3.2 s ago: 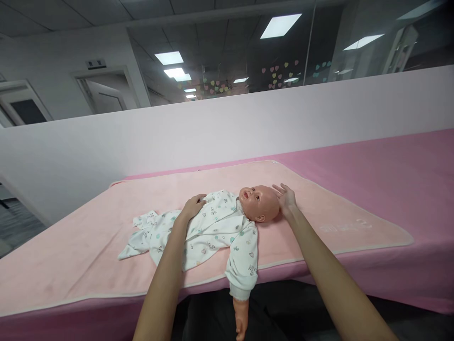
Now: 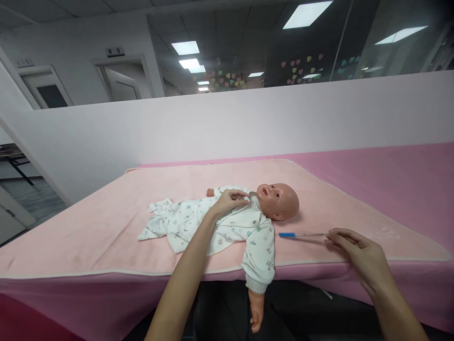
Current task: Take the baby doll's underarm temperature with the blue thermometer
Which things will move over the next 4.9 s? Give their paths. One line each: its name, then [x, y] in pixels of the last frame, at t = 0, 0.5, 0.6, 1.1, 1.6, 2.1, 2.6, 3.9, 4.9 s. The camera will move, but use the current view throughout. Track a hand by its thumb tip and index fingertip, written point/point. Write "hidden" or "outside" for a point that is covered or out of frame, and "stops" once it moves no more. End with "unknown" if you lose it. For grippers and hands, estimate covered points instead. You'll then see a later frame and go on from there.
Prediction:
left hand: [250, 203]/[250, 199] [249, 203]/[249, 199] [249, 203]/[249, 198] [248, 200]/[250, 196] [248, 204]/[251, 197] [245, 200]/[247, 200] [244, 201]/[245, 196] [234, 215]/[233, 210] [227, 215]/[230, 212]
right hand: [328, 236]/[330, 233] [265, 225]/[257, 217] [251, 217]/[242, 215] [251, 204]/[245, 199] [250, 203]/[245, 198] [250, 202]/[246, 199] [248, 203]/[244, 199] [239, 213]/[234, 213] [238, 210]/[232, 209]

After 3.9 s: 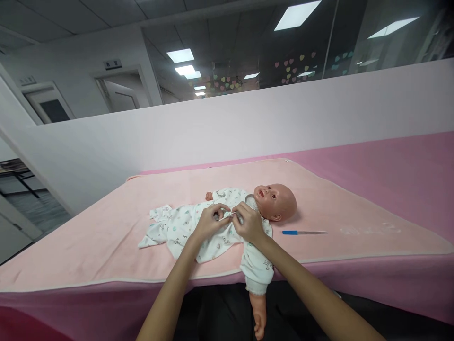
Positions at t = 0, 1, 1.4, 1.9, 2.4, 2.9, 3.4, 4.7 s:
left hand: [232, 217]/[231, 213] [226, 218]/[228, 215] [225, 217]/[228, 218] [226, 215]/[229, 213] [228, 216]/[230, 213] [205, 222]/[211, 219] [206, 222]/[212, 221] [213, 223]/[217, 220]
right hand: [237, 215]/[233, 216] [236, 212]/[231, 212] [236, 210]/[233, 210] [236, 209]/[233, 209] [236, 209]/[232, 210] [225, 214]/[218, 214] [218, 221]/[215, 221] [220, 218]/[216, 219]

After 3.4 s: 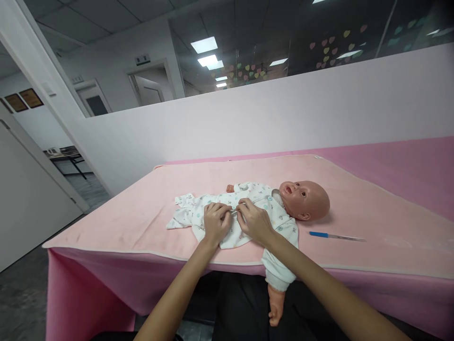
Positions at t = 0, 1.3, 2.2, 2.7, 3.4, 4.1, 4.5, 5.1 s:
left hand: [227, 211]/[233, 211] [234, 212]/[238, 210] [233, 210]/[237, 210] [232, 211]/[236, 210] [233, 216]/[232, 220] [236, 211]/[238, 209] [236, 211]/[238, 211] [226, 207]/[225, 217]
right hand: [240, 212]/[237, 211] [242, 208]/[238, 209] [241, 206]/[238, 207] [242, 206]/[238, 207] [243, 206]/[239, 207] [243, 205]/[240, 205] [244, 204]/[241, 205] [268, 212]/[267, 205]

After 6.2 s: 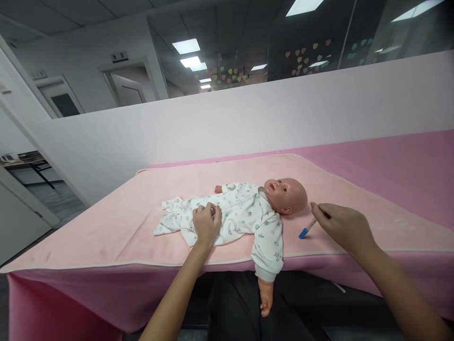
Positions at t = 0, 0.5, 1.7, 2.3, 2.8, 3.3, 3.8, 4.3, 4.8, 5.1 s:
blue-tipped thermometer: [311, 224] [307, 224] [310, 188] [298, 196] [293, 192] [303, 201] [304, 185] [315, 191] [303, 198] [270, 213]
right hand: [316, 207]/[331, 223] [307, 206]/[324, 221] [293, 188]/[322, 206] [284, 185]/[311, 202] [278, 186]/[305, 204] [276, 186]/[306, 206] [279, 182]/[304, 200] [278, 181]/[305, 204] [277, 184]/[301, 205] [280, 182]/[303, 203]

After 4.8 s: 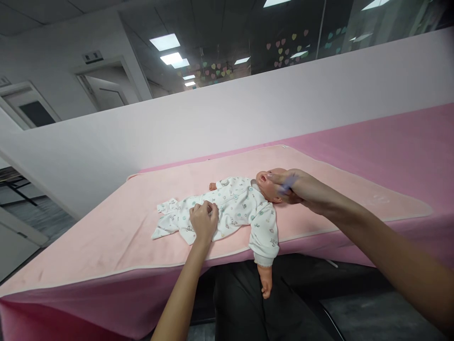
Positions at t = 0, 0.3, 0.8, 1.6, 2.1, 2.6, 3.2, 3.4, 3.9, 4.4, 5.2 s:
blue-tipped thermometer: [288, 186] [261, 203] [271, 198] [266, 207] [269, 205] [278, 200] [295, 207] stops
left hand: [213, 205]/[213, 212] [214, 205]/[213, 212] [214, 205]/[213, 212] [214, 205]/[213, 212] [213, 206]/[213, 212] [213, 205]/[213, 212] [205, 198]/[207, 204] [237, 184]/[238, 189] [246, 188]/[248, 188] stops
right hand: [265, 175]/[289, 192] [268, 173]/[290, 190] [268, 170]/[294, 186] [264, 176]/[289, 191] [268, 174]/[292, 192] [283, 178]/[304, 194] [302, 190]/[308, 193] [265, 187]/[262, 186] [254, 190]/[247, 184] stops

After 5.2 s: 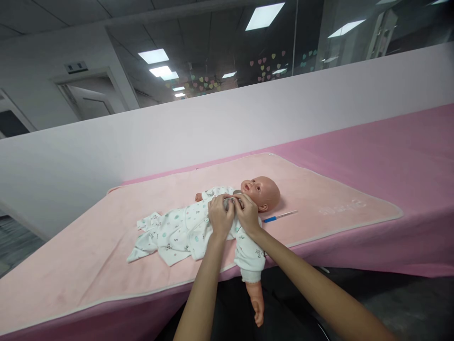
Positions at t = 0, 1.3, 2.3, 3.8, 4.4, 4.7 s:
left hand: [230, 200]/[231, 198] [216, 214]/[218, 213] [219, 215]/[220, 213] [199, 226]/[205, 226] stops
right hand: [236, 200]/[231, 198] [240, 200]/[237, 197] [225, 209]/[221, 209] [208, 228]/[201, 221] [206, 225]/[202, 224] [208, 223]/[203, 224]

